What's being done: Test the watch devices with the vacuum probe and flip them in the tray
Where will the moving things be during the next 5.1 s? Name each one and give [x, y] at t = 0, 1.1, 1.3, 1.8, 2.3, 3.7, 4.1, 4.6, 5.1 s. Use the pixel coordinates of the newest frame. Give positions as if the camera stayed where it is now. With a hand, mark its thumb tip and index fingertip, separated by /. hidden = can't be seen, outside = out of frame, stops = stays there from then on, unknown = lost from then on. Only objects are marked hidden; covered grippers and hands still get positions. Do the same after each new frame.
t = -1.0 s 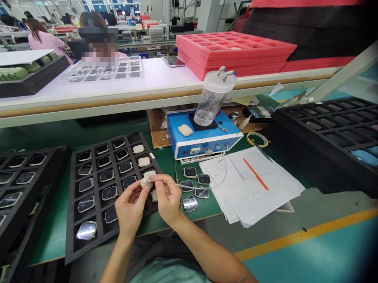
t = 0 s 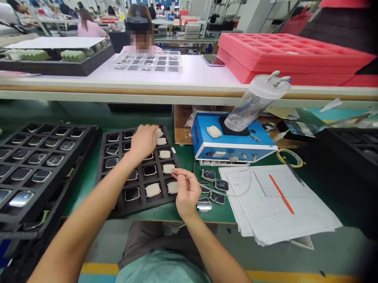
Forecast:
smartwatch body with cream back: [150, 170] [164, 174] stops
left hand: [157, 137]/[161, 134] [162, 176]/[161, 170] [165, 178]/[163, 172] stops

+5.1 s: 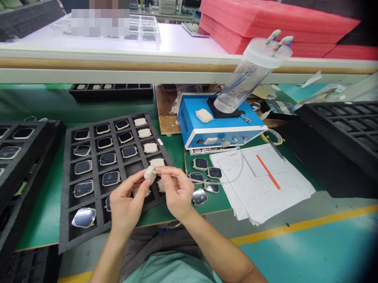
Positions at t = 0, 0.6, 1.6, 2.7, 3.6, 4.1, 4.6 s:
vacuum probe with clear tube: [183, 178] [192, 178] [190, 177] [185, 180] [185, 179] [189, 172] [184, 172]
smartwatch body with cream back: [150, 174] [144, 172] hidden [135, 169] stops
smartwatch body with cream back: [129, 151] [129, 151] [146, 172] [147, 173] [147, 172] [142, 166] hidden
left hand: [151, 180]/[148, 171] [141, 174]/[145, 165] [141, 172]/[140, 158] [150, 180]/[141, 176] [151, 181]/[141, 176] [145, 175]/[135, 170] unknown
right hand: [164, 175]/[159, 172] [175, 173]/[169, 171] [173, 175]/[170, 174] [168, 176]/[165, 172] [167, 175]/[163, 174] [166, 165]/[160, 165] [165, 167]/[159, 164]

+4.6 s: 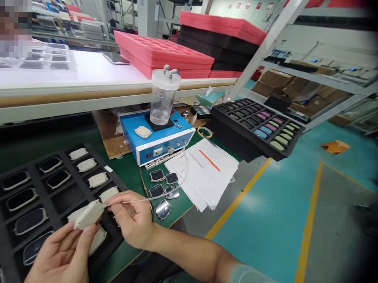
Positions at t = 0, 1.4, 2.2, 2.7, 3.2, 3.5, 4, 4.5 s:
vacuum probe with clear tube: [136, 201] [137, 207] [138, 213] [140, 209] [139, 211] stops
smartwatch body with cream back: hidden [90, 222] [73, 208] [70, 208] [67, 208] stops
smartwatch body with cream back: [58, 178] [58, 178] [58, 178] [88, 208] [102, 216] stops
right hand: [111, 206]/[104, 205] [114, 212]/[105, 213] [115, 218]/[110, 217] [122, 211]/[114, 212] [118, 216]/[109, 215] [119, 216]/[110, 215] [118, 216]/[110, 216] [117, 215]/[107, 217]

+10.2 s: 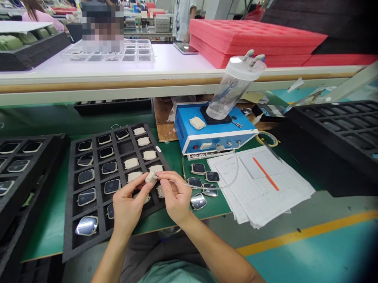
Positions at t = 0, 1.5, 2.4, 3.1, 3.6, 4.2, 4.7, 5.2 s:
smartwatch body with cream back: [151, 178] [151, 177] [151, 177] [126, 147] stops
smartwatch body with cream back: [122, 134] [122, 134] [122, 134] [120, 136] [134, 160] [149, 181] stops
left hand: [152, 183]/[148, 174] [152, 182]/[147, 173] [152, 183]/[147, 174] [122, 141]/[125, 136] [134, 158]/[136, 155] [155, 187]/[155, 178] stops

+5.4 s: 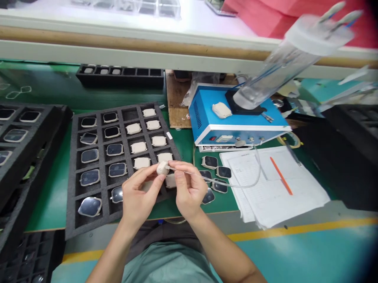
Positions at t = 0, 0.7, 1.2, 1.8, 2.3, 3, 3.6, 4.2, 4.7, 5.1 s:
smartwatch body with cream back: [163, 168] [168, 163] [164, 164] [168, 166] [166, 166] [166, 166] [138, 117] [129, 120] [127, 123] [127, 123]
left hand: [163, 175]/[163, 165] [161, 174]/[157, 163] [157, 170]/[150, 159] [163, 174]/[160, 163] [162, 174]/[159, 164] [163, 173]/[159, 163] [134, 119]/[142, 116] [121, 124]/[125, 116] [129, 146]/[130, 126] [122, 202]/[128, 197]
right hand: [178, 171]/[173, 170] [177, 166]/[170, 166] [177, 165]/[170, 162] [176, 168]/[170, 166] [175, 169]/[170, 167] [177, 168]/[170, 167] [179, 172]/[174, 170] [180, 175]/[178, 172] [183, 176]/[180, 174] [181, 175]/[176, 172]

